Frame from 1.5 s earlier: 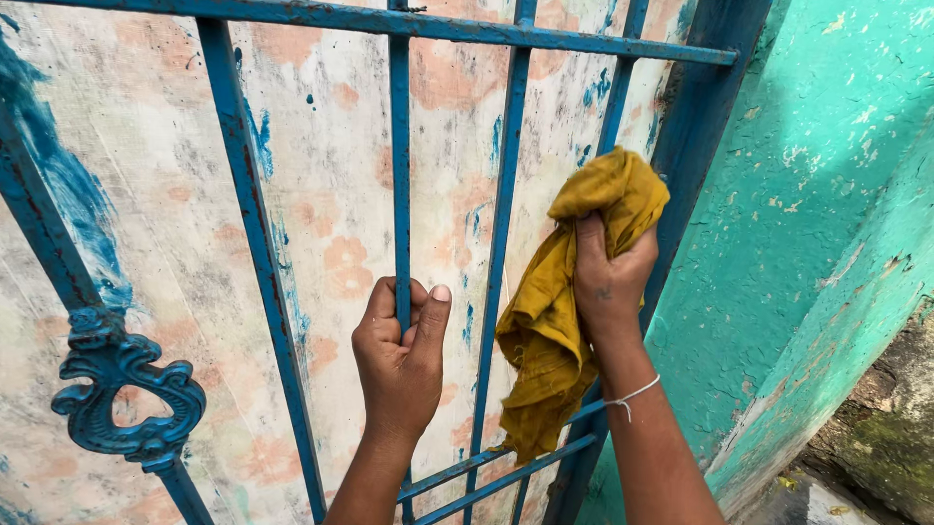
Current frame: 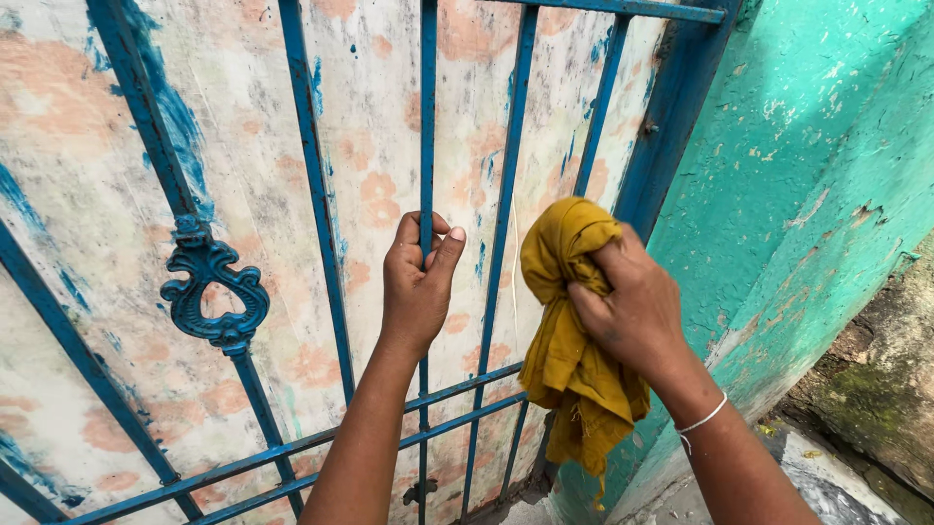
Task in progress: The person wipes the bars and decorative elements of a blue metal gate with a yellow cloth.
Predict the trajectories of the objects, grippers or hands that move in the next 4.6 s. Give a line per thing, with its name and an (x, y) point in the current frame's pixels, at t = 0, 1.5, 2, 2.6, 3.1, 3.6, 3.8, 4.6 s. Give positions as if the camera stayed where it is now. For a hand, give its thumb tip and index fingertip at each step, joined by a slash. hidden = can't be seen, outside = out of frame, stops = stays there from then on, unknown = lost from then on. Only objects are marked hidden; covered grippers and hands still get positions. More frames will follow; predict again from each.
yellow cloth: (572, 324) (587, 203) (555, 351) (706, 185) (671, 214) (620, 318) (621, 381) (592, 375)
left hand: (460, 232)/(453, 236) (444, 225)/(464, 232) (462, 228)/(463, 235) (481, 232)/(467, 222) (478, 234)/(464, 225) stops
right hand: (573, 283)/(582, 243) (576, 151)/(609, 120) (563, 339)/(576, 303) (675, 148)/(684, 139) (698, 129)/(704, 113) (618, 297)/(626, 291) (628, 333)/(618, 320) (610, 358)/(610, 343)

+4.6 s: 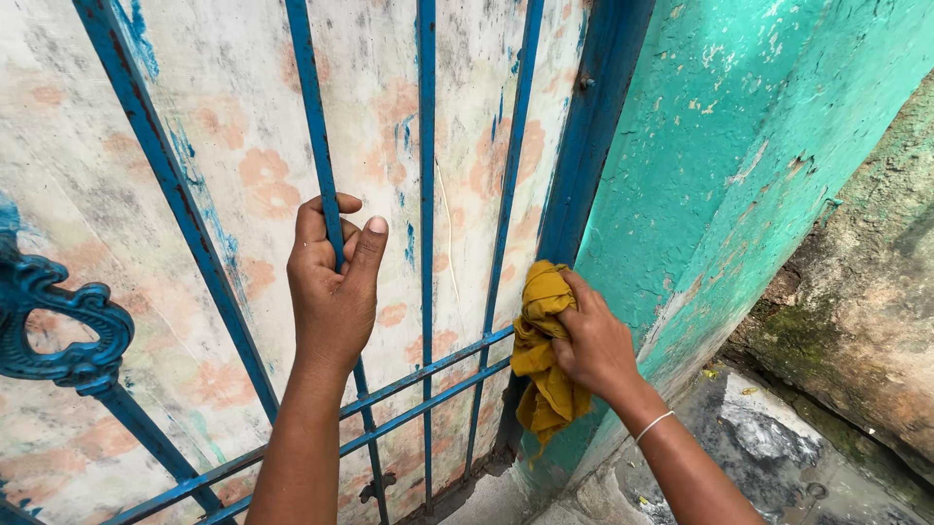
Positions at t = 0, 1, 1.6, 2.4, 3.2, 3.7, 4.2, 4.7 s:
yellow cloth: (546, 353) (602, 187) (650, 156) (631, 317) (615, 353) (606, 184) (567, 390) (627, 159)
left hand: (386, 220)/(364, 202) (499, 191)/(421, 149) (483, 200)/(437, 158) (486, 204)/(439, 164) (486, 210)/(458, 172) (478, 202)/(445, 177) (481, 210)/(451, 183) (484, 207)/(456, 179)
right hand: (564, 333)/(563, 317) (614, 131)/(629, 111) (714, 78)/(752, 57) (618, 257)/(648, 228) (630, 302)/(620, 282) (626, 137)/(634, 96) (570, 353)/(567, 336) (659, 96)/(666, 69)

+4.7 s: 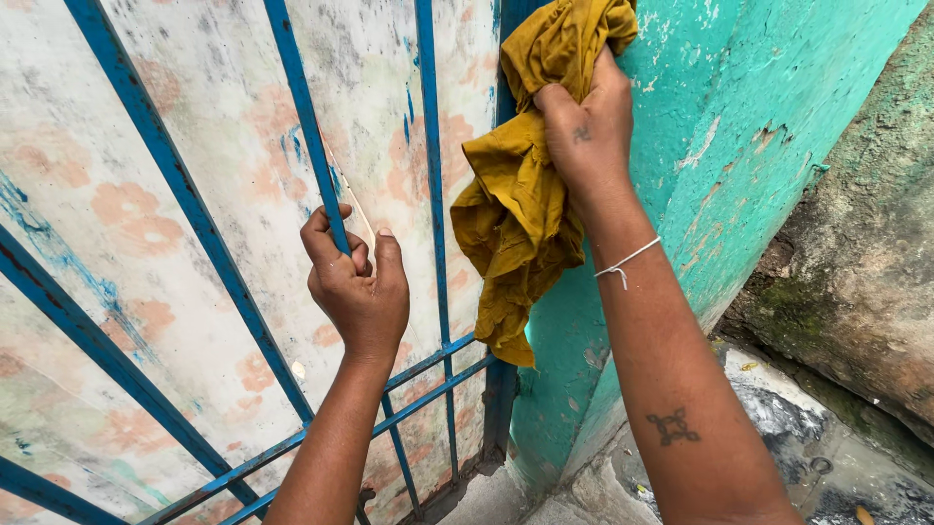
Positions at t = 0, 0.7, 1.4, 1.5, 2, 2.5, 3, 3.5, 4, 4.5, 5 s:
yellow cloth: (528, 168) (558, 330) (554, 189) (548, 211) (512, 208) (534, 373) (531, 210) (499, 347) (454, 372) (441, 399) (416, 433)
left hand: (381, 234)/(342, 208) (387, 244)/(339, 209) (385, 241)/(339, 203) (383, 245)/(334, 206) (390, 244)/(324, 203) (380, 247)/(332, 208) (387, 250)/(346, 209) (385, 307)/(324, 241) (236, 450)/(219, 425) (309, 420)/(277, 438) (307, 423)/(277, 442)
right hand: (550, 99)/(555, 70) (540, 283)/(564, 256) (545, 107)/(539, 86) (577, 118)/(557, 91) (537, 156)/(526, 128) (533, 335)/(535, 304) (501, 185)/(500, 152) (525, 350)/(525, 328) (455, 359)/(475, 326) (456, 360)/(470, 336) (433, 407)/(444, 383)

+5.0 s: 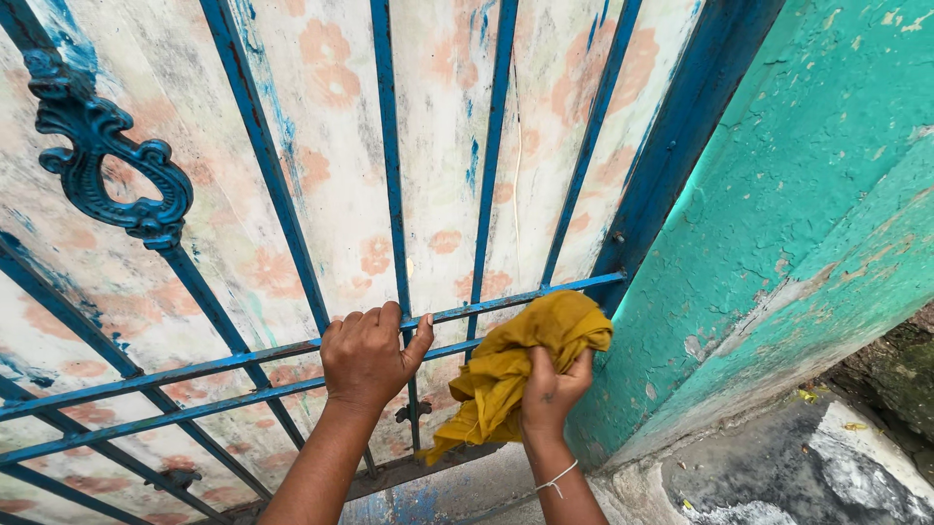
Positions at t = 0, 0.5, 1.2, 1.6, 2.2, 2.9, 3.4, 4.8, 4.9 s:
yellow cloth: (514, 365) (552, 342) (559, 311) (487, 352) (426, 359) (458, 343) (541, 336) (532, 343) (534, 341)
left hand: (425, 317)/(394, 326) (425, 313)/(394, 326) (418, 319)/(392, 325) (408, 337)/(389, 321) (402, 349)/(392, 311) (263, 362)/(227, 357) stops
right hand: (537, 345)/(554, 326) (568, 323)/(571, 307) (527, 317)/(544, 309) (524, 311)/(538, 304) (415, 353)/(430, 339) (447, 329)/(460, 309) (552, 307)/(570, 296) (560, 298)/(575, 284) (563, 296)/(580, 282)

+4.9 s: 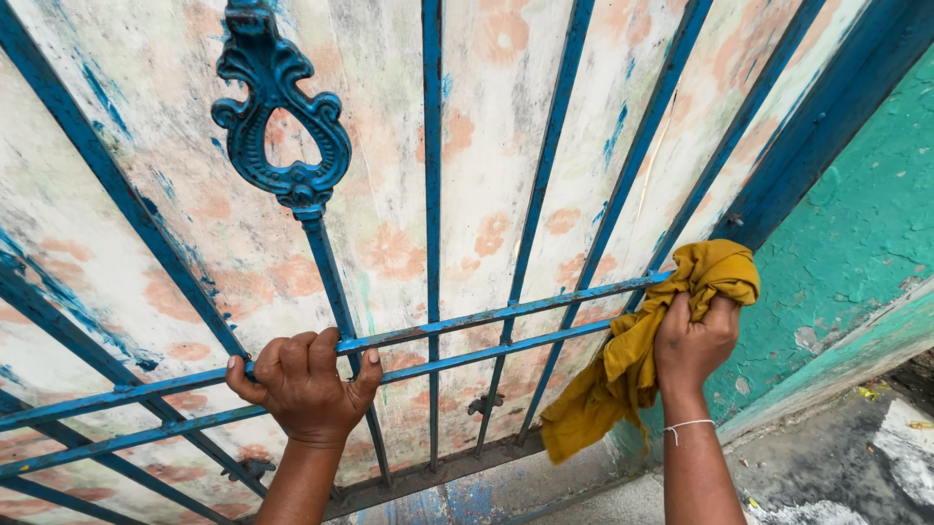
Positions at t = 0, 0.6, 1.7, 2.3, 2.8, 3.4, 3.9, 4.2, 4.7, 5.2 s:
yellow cloth: (649, 335) (560, 369) (632, 354) (412, 397) (666, 326) (454, 391) (698, 328) (606, 337) (642, 351) (549, 354)
left hand: (368, 347)/(335, 337) (370, 347)/(338, 338) (373, 346)/(341, 335) (367, 345)/(335, 334) (376, 341)/(343, 328) (375, 349)/(338, 322) (515, 326)/(508, 307) (515, 324)/(502, 308) (511, 326)/(504, 304) (519, 341)/(506, 299)
right hand: (687, 289)/(707, 274) (590, 324)/(603, 310) (674, 303)/(694, 286) (420, 408)/(425, 373) (683, 298)/(707, 286) (480, 376)/(481, 345) (706, 308)/(731, 283) (582, 345)/(594, 322) (670, 308)/(689, 290) (540, 366)/(548, 346)

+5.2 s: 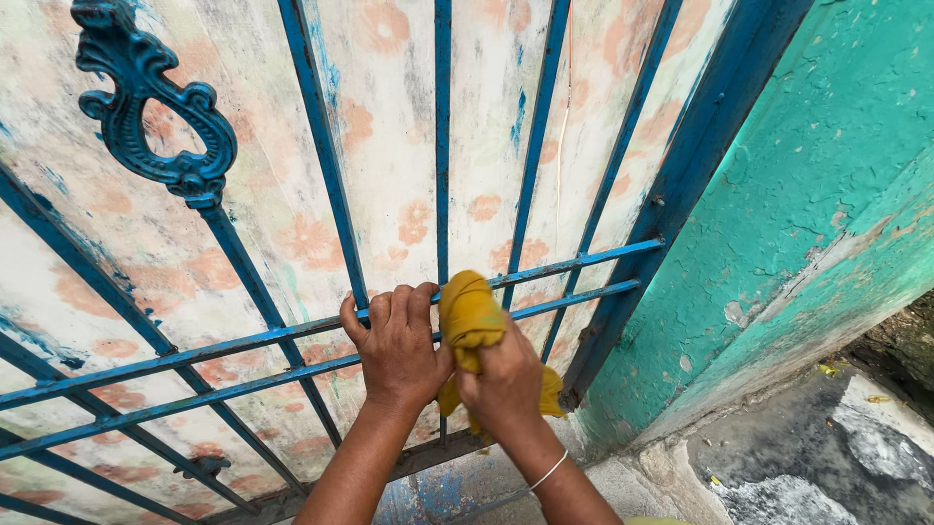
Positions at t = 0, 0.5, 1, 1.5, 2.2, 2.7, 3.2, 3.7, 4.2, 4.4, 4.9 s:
yellow cloth: (476, 338) (597, 308) (458, 341) (566, 306) (514, 342) (617, 306) (581, 333) (545, 371) (571, 354) (587, 371) (580, 329)
left hand: (447, 328)/(429, 286) (439, 317)/(421, 289) (428, 320)/(423, 288) (433, 333)/(419, 290) (450, 318)/(432, 292) (453, 312)/(433, 290) stops
right hand: (468, 351)/(474, 330) (620, 273)/(641, 254) (448, 339)/(460, 321) (578, 282)/(593, 264) (507, 339)/(525, 321) (610, 311)/(632, 301) (586, 326)/(605, 313) (566, 345)/(583, 326) (604, 317)/(593, 310) (602, 337)/(595, 323) (564, 331)/(580, 327)

